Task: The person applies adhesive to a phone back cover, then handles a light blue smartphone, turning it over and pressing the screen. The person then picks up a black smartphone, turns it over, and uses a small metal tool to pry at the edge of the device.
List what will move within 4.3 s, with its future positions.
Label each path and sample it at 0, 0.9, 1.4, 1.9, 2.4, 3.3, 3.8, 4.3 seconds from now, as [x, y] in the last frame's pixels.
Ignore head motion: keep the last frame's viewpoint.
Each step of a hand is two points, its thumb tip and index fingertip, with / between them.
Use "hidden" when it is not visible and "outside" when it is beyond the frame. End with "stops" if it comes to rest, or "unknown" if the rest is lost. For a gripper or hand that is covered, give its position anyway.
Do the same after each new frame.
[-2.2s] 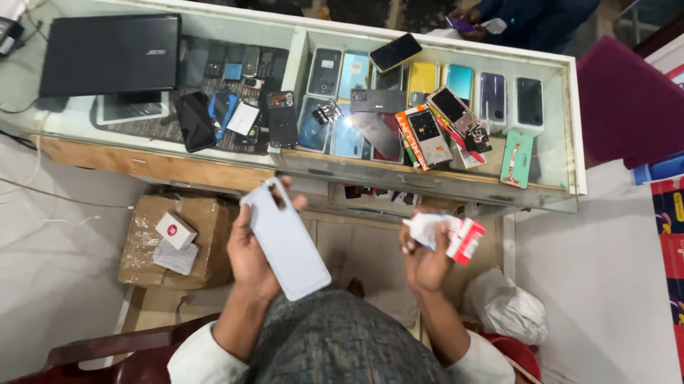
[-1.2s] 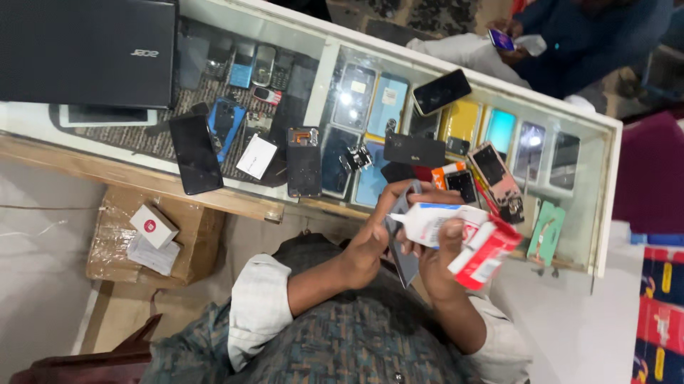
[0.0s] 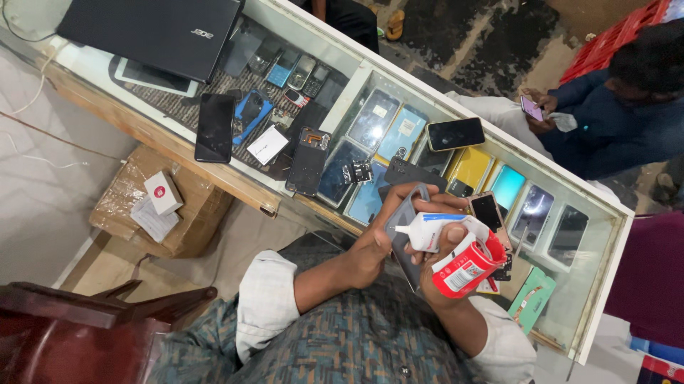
light blue phone back cover: [406, 243] [395, 245] [393, 238] [383, 241] [389, 248] [393, 245] [403, 251] [401, 252]
red and white glue tube: [455, 243] [452, 255] [441, 250] [432, 252] [434, 255] [456, 276] [474, 252] [461, 244]
left hand: [375, 234]/[431, 188] [357, 231]/[430, 191] [358, 223]/[429, 187] [350, 227]/[422, 189] [356, 233]/[426, 196] [356, 237]/[426, 193] [357, 231]/[428, 200] [363, 233]/[433, 203]
right hand: [453, 232]/[426, 212] [443, 249]/[443, 229] [439, 246]/[441, 230] [434, 245]/[437, 235] [432, 248]/[435, 247] [439, 270]/[453, 243] [458, 239]/[474, 228] [452, 239]/[489, 226]

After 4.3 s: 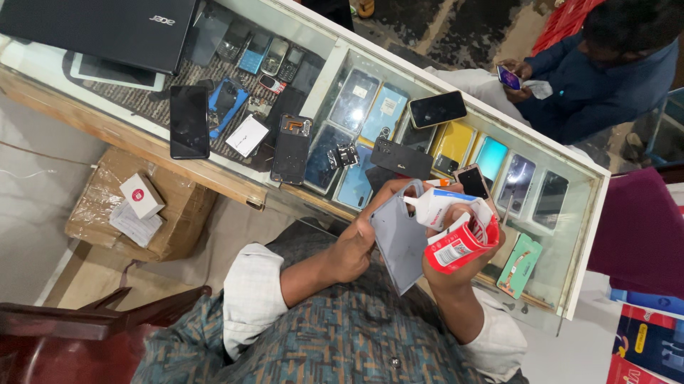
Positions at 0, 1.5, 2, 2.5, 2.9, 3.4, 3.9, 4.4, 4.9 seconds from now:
light blue phone back cover: [399, 239] [404, 237] [407, 243] [409, 240] [415, 237] [415, 228] [373, 198] [380, 213] [371, 223]
red and white glue tube: [454, 223] [490, 230] [466, 215] [466, 210] [472, 208] [450, 201] [491, 223] [441, 205] [458, 218]
left hand: [360, 225]/[425, 186] [363, 223]/[428, 182] [365, 223]/[419, 186] [367, 216]/[417, 183] [376, 213]/[427, 180] [392, 201]/[425, 176] [322, 145]/[389, 142] [331, 165]/[396, 154] [331, 164]/[392, 175]
right hand: [445, 218]/[480, 203] [482, 218]/[498, 212] [457, 203]/[466, 203] [467, 196]/[468, 195] [479, 186]/[468, 191] [458, 183]/[463, 197] [488, 212]/[470, 216] [431, 208]/[444, 194] [456, 204]/[443, 207]

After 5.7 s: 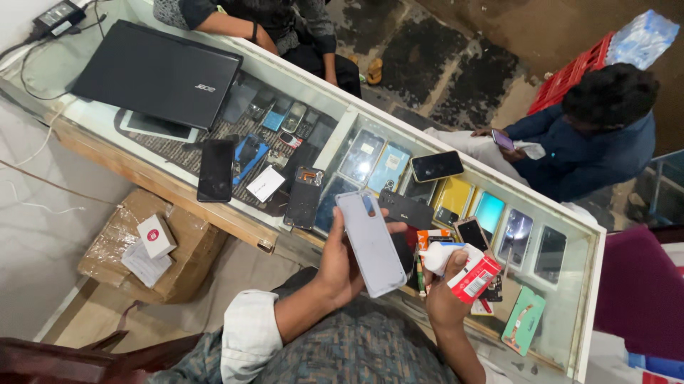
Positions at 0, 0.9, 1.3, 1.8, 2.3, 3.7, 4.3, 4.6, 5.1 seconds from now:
light blue phone back cover: [370, 243] [396, 244] [399, 248] [407, 246] [404, 241] [387, 241] [389, 244] [392, 242] [393, 237]
red and white glue tube: [462, 268] [464, 256] [453, 251] [457, 248] [449, 246] [445, 244] [443, 240] [436, 238] [434, 233]
left hand: [333, 207]/[385, 210] [356, 217]/[411, 209] [367, 231]/[410, 211] [377, 227]/[417, 207] [379, 228]/[417, 211] [355, 222]/[402, 207] [365, 229]/[405, 212] [373, 232]/[405, 211] [374, 226]/[407, 206]
right hand: [463, 251]/[439, 258] [461, 243]/[449, 245] [433, 248]/[464, 241] [442, 243]/[465, 239] [441, 236]/[458, 232] [439, 233]/[444, 229] [440, 223]/[436, 227] [433, 221]/[431, 227] [431, 214]/[429, 225]

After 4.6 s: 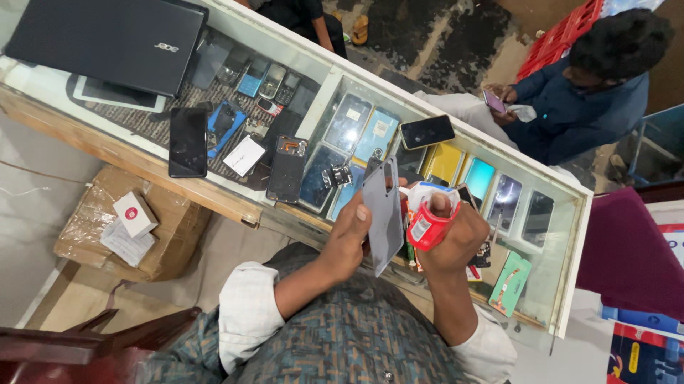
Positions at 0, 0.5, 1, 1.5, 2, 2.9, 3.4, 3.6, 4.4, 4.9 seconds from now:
light blue phone back cover: [383, 217] [383, 212] [373, 210] [340, 205] [332, 200] [338, 205] [345, 201] [348, 202] [340, 206] [338, 206]
red and white glue tube: [431, 211] [429, 206] [409, 209] [463, 245] [475, 247] [440, 227] [440, 234] [435, 235] [419, 238] [450, 245]
left hand: [361, 208]/[396, 182] [362, 201]/[399, 176] [366, 210]/[386, 179] [302, 178]/[361, 164] [286, 166]/[350, 161] [291, 179]/[352, 163] [302, 185]/[357, 160] [305, 184]/[360, 161] [301, 193]/[355, 166] [301, 198]/[351, 164]
right hand: [428, 192]/[426, 199] [426, 186]/[423, 197] [410, 187]/[404, 184] [456, 229]/[452, 220] [470, 237]/[434, 236] [438, 220]/[415, 236] [427, 233]/[435, 227] [425, 239]/[433, 228] [409, 236]/[411, 225] [438, 236]/[439, 231]

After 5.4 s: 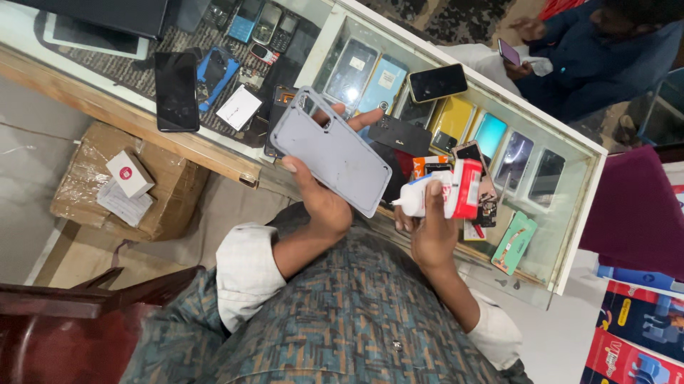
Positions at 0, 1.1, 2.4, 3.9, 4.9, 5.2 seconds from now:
light blue phone back cover: [331, 154] [333, 151] [330, 156] [345, 162] stops
red and white glue tube: [441, 192] [425, 194] [419, 219] [452, 212] [415, 215] [407, 220]
left hand: [283, 156]/[338, 108] [287, 156]/[341, 106] [285, 167]/[337, 116] [305, 182]/[352, 115] [305, 201]/[348, 115] [314, 207]/[352, 116]
right hand: [439, 183]/[417, 198] [416, 191]/[428, 184] [413, 207]/[417, 207] [439, 197]/[450, 186] [408, 209]/[418, 193] [408, 218]/[421, 200]

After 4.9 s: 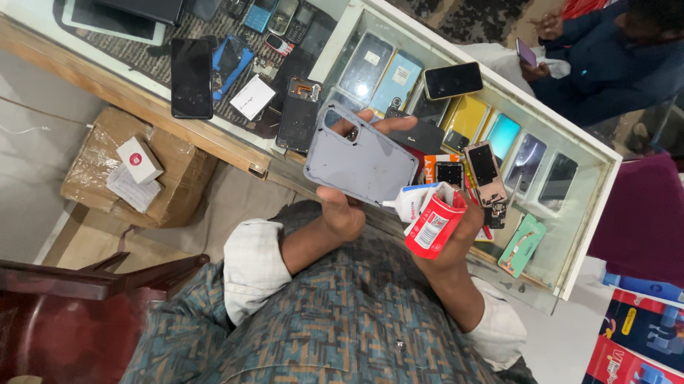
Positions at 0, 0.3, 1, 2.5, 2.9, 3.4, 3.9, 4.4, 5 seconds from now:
light blue phone back cover: [360, 159] [362, 160] [380, 184] [381, 185] [374, 186] [372, 188] [371, 176] [351, 158] [383, 167]
red and white glue tube: [429, 213] [421, 218] [458, 224] [463, 233] [452, 224] [438, 226] [480, 218] [540, 190] [473, 247]
left hand: [324, 194]/[368, 109] [332, 200]/[372, 111] [354, 241]/[380, 134] [363, 246]/[376, 141] [353, 248]/[366, 139] [350, 251]/[363, 141] [336, 221]/[373, 129] [309, 111]/[379, 115] [350, 107]/[427, 126]
right hand: [422, 207]/[433, 191] [422, 215]/[435, 198] [447, 209]/[459, 205] [457, 208]/[466, 213] [436, 204]/[438, 211] [433, 205]/[442, 215] [488, 200]/[479, 196] [538, 173]/[483, 160] [470, 236]/[459, 191]

